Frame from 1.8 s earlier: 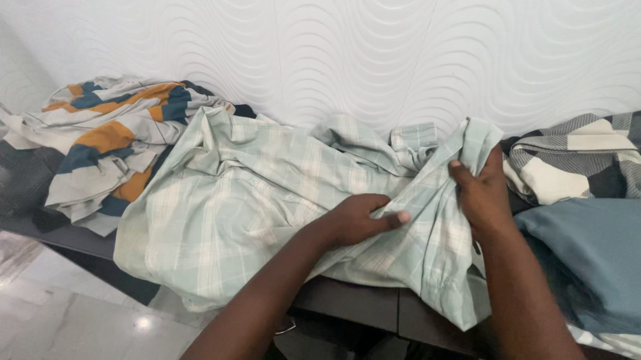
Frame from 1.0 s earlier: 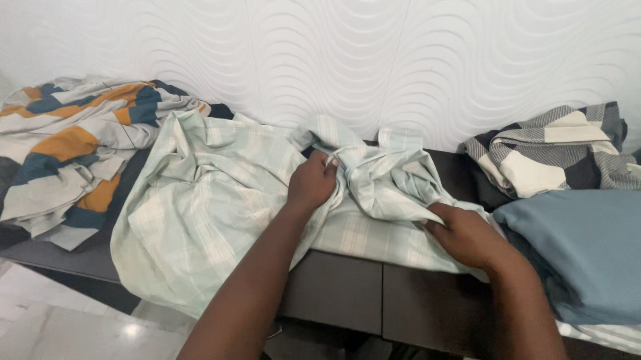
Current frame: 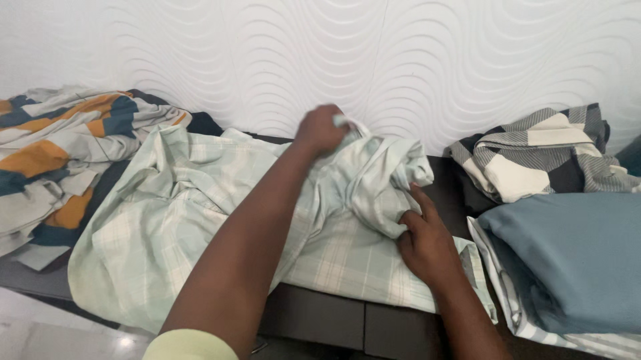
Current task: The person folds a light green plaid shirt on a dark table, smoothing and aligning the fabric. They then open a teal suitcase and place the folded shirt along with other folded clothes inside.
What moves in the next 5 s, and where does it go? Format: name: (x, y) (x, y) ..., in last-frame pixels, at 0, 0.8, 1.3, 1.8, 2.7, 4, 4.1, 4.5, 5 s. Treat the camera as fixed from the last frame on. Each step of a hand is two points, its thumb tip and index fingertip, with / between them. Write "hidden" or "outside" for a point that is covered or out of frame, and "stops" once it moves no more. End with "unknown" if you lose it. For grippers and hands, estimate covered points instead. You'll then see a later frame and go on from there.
light green plaid shirt: (265, 225) (270, 222) (271, 222) (272, 224) (271, 225) (292, 231) (295, 232) (295, 228) (301, 230)
left hand: (353, 126)/(339, 115) (386, 179)/(368, 165) (337, 88)/(330, 100) (371, 200)/(390, 169) (387, 171)/(376, 157) (413, 192)/(407, 191) (408, 180)/(404, 182) (400, 200)/(398, 191) (304, 187)/(288, 178)
right hand: (405, 234)/(402, 223) (404, 209)/(411, 207) (418, 200)/(421, 207) (397, 224)/(410, 198) (430, 218)/(449, 222) (414, 213)/(429, 207) (403, 203)/(409, 194) (388, 207)/(402, 185) (381, 211)/(402, 186)

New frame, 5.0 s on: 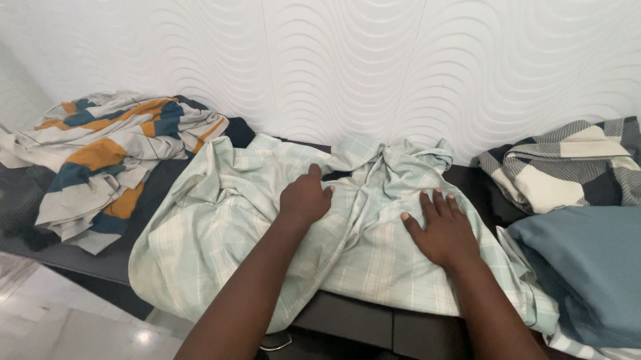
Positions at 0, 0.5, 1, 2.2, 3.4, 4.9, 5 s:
light green plaid shirt: (325, 230) (327, 229) (330, 228) (329, 237) (347, 238) (352, 242) (352, 243)
left hand: (331, 188)/(315, 179) (377, 177)/(347, 202) (363, 167)/(345, 172) (386, 196)/(376, 183) (233, 161)/(230, 174) (355, 235)/(329, 224) (342, 242)/(331, 231)
right hand: (406, 216)/(427, 192) (407, 212)/(431, 189) (409, 210)/(429, 190) (385, 205)/(392, 184) (389, 202)/(401, 181) stops

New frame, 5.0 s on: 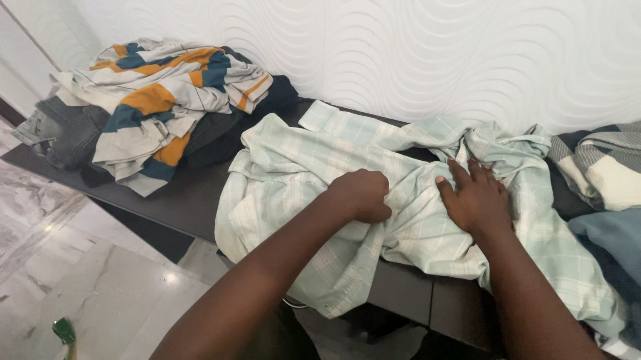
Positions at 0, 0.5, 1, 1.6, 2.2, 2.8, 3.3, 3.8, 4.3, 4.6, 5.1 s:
light green plaid shirt: (394, 218) (400, 215) (407, 211) (407, 199) (404, 196) (402, 202) (396, 204) (395, 205) stops
left hand: (386, 215)/(374, 203) (382, 175)/(376, 173) (387, 157)/(377, 166) (286, 101)/(288, 96) (256, 149)/(250, 143) (287, 140)/(286, 127) (338, 169)/(312, 140) (322, 166)/(298, 136) (322, 166)/(298, 137) (321, 167)/(296, 138) (364, 147)/(360, 142)
right hand: (440, 180)/(453, 159) (440, 179)/(454, 158) (439, 178)/(452, 157) (437, 180)/(452, 159) (436, 181)/(451, 158) (432, 182)/(451, 157) (433, 180)/(450, 152) (433, 197)/(451, 174) (430, 197)/(444, 174) (429, 197)/(443, 174) (427, 202)/(443, 175)

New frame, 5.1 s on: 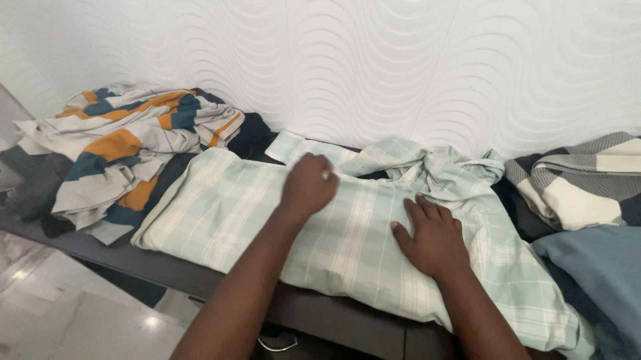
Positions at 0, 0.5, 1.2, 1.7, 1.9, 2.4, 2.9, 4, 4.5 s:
light green plaid shirt: (361, 233) (347, 228) (357, 231) (356, 235) (354, 234) (360, 234) stops
left hand: (331, 176)/(328, 171) (430, 181)/(408, 150) (431, 89)/(417, 92) (383, 130)/(367, 111) (421, 156)/(426, 135) (453, 140)/(460, 128) (419, 131)/(427, 124) (262, 189)/(265, 187) (251, 126)/(249, 125)
right hand: (395, 226)/(409, 199) (394, 228)/(411, 199) (393, 227)/(407, 199) (392, 228)/(406, 201) (394, 226)/(407, 199) (408, 217)/(426, 193) (434, 207)/(489, 181) (450, 208)/(467, 207) (482, 198)/(482, 198)

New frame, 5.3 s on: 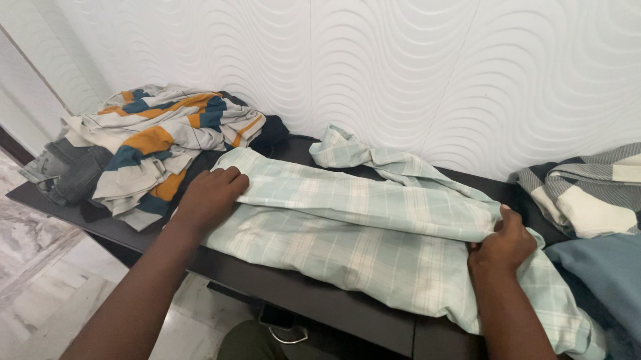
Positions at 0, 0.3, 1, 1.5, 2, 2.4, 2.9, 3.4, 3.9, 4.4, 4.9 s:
left hand: (234, 198)/(242, 187) (226, 209)/(237, 202) (396, 244)/(378, 193) (399, 245)/(380, 194) (398, 244)/(380, 194) (399, 237)/(381, 193) (355, 134)/(344, 129) (384, 116)/(376, 125) (308, 181)/(299, 185) (288, 165)/(260, 166) (246, 155)/(231, 161)
right hand: (504, 208)/(495, 216) (500, 212)/(488, 215) (481, 209)/(474, 217) (413, 224)/(435, 199) (409, 217)/(437, 196) (408, 216)/(436, 195) (409, 215)/(436, 195) (437, 214)/(481, 183) (482, 222)/(485, 200) (476, 219)/(471, 204) (463, 216)/(464, 214)

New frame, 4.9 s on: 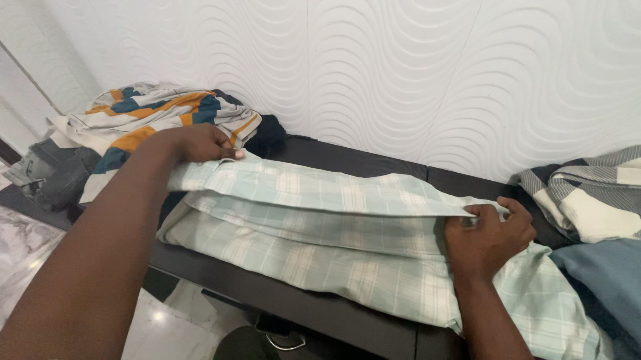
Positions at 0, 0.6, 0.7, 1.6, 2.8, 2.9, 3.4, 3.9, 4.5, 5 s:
light green plaid shirt: (376, 236) (377, 241) (376, 240) (381, 242) (382, 218) stops
left hand: (242, 159)/(227, 166) (250, 184)/(232, 172) (252, 183)/(233, 171) (324, 177)/(310, 158) (342, 186)/(325, 167) (337, 181)/(323, 165) (307, 175)/(314, 162) (299, 168)/(303, 172) (295, 171)/(290, 158) (269, 176)/(247, 159)
right hand: (467, 222)/(468, 220) (462, 222)/(457, 216) (462, 228)/(458, 219) (445, 234)/(462, 208) (376, 205)/(397, 182) (375, 205)/(397, 180) (324, 170)/(331, 163) (290, 162)/(299, 152) (291, 172)/(297, 163) (292, 171)/(297, 163)

